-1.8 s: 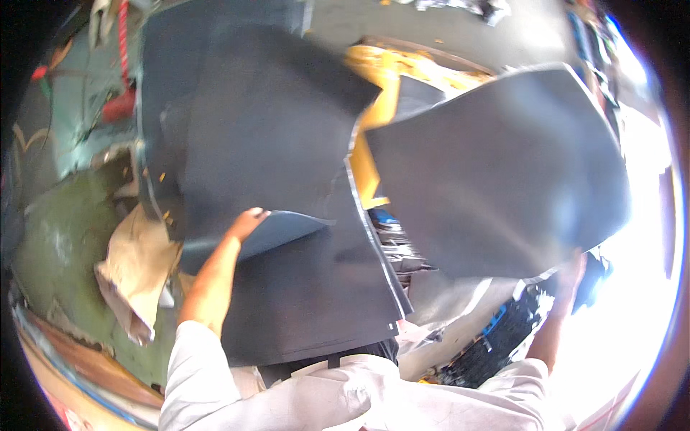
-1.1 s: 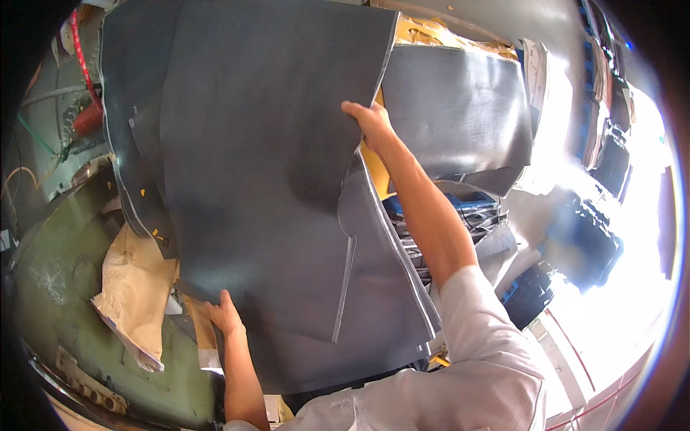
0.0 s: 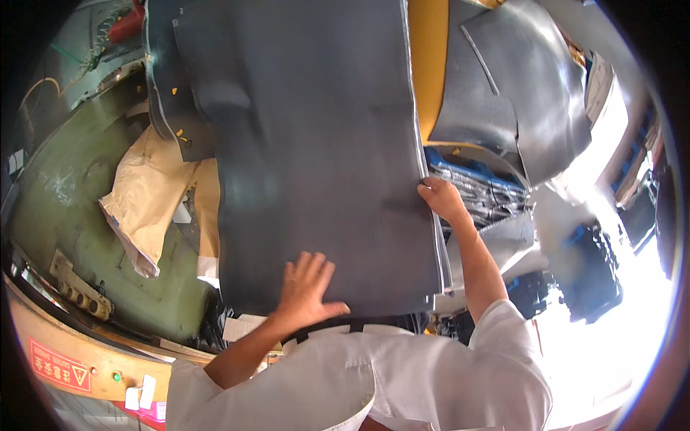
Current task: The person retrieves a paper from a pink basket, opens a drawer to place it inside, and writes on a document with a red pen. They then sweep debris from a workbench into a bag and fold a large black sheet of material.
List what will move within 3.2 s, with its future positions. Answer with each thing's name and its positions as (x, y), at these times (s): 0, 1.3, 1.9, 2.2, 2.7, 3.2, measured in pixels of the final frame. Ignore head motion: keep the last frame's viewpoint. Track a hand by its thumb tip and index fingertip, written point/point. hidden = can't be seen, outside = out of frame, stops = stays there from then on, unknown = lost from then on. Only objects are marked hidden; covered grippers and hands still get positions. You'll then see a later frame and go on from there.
black leather-like sheet: (313, 140) (334, 157) (316, 134) (301, 125) (304, 110) (293, 117)
left hand: (343, 303)/(327, 261) (402, 309)/(393, 253) (347, 202)/(341, 216) (347, 165)/(339, 173) (387, 157)/(382, 151) (451, 225)/(453, 215)
right hand: (422, 186)/(425, 183) (429, 247)/(425, 239) (442, 250)/(458, 217) (370, 183)/(372, 128) (286, 177)/(277, 141) (235, 253)/(231, 225)

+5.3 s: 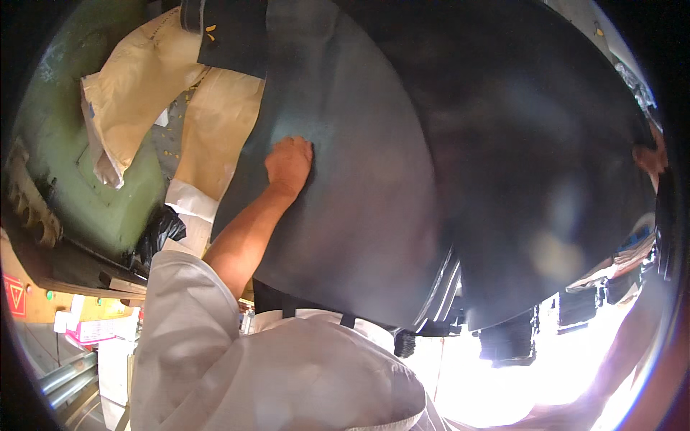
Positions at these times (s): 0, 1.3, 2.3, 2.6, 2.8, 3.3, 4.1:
black leather-like sheet: hidden (529, 204) (533, 212) (574, 282) (590, 294) (580, 366) (541, 175)
left hand: (309, 144)/(299, 148) (361, 209)/(348, 204) (355, 204)/(346, 195) (345, 206)/(338, 197) (339, 206)/(334, 198) (336, 203)/(330, 198) (330, 219)/(324, 220)

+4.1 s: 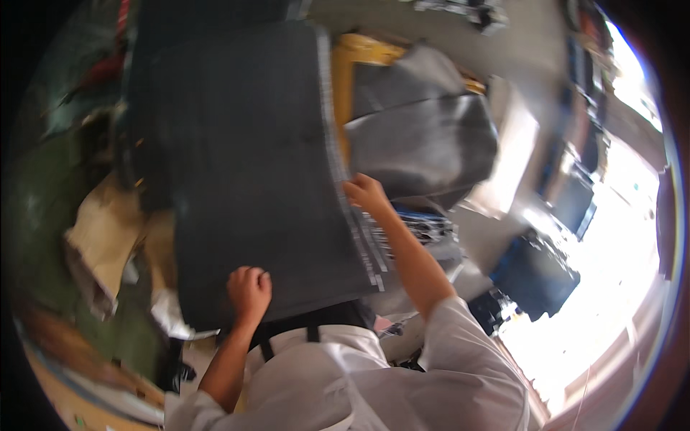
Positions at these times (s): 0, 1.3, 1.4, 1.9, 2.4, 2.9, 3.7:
black leather-like sheet: (259, 172) (240, 181) (240, 182) (246, 156) (251, 140) (254, 131) (272, 112)
left hand: (263, 273)/(258, 275) (186, 312)/(179, 308) (179, 310)/(166, 305) (197, 238)/(202, 240) (269, 231)/(265, 234) (201, 219)/(185, 214) (220, 166)/(198, 166)
right hand: (346, 183)/(349, 185) (198, 287)/(209, 289) (198, 286)/(209, 288) (234, 229)/(237, 231) (192, 220)/(204, 202) (211, 204)/(224, 213) (285, 205)/(296, 210)

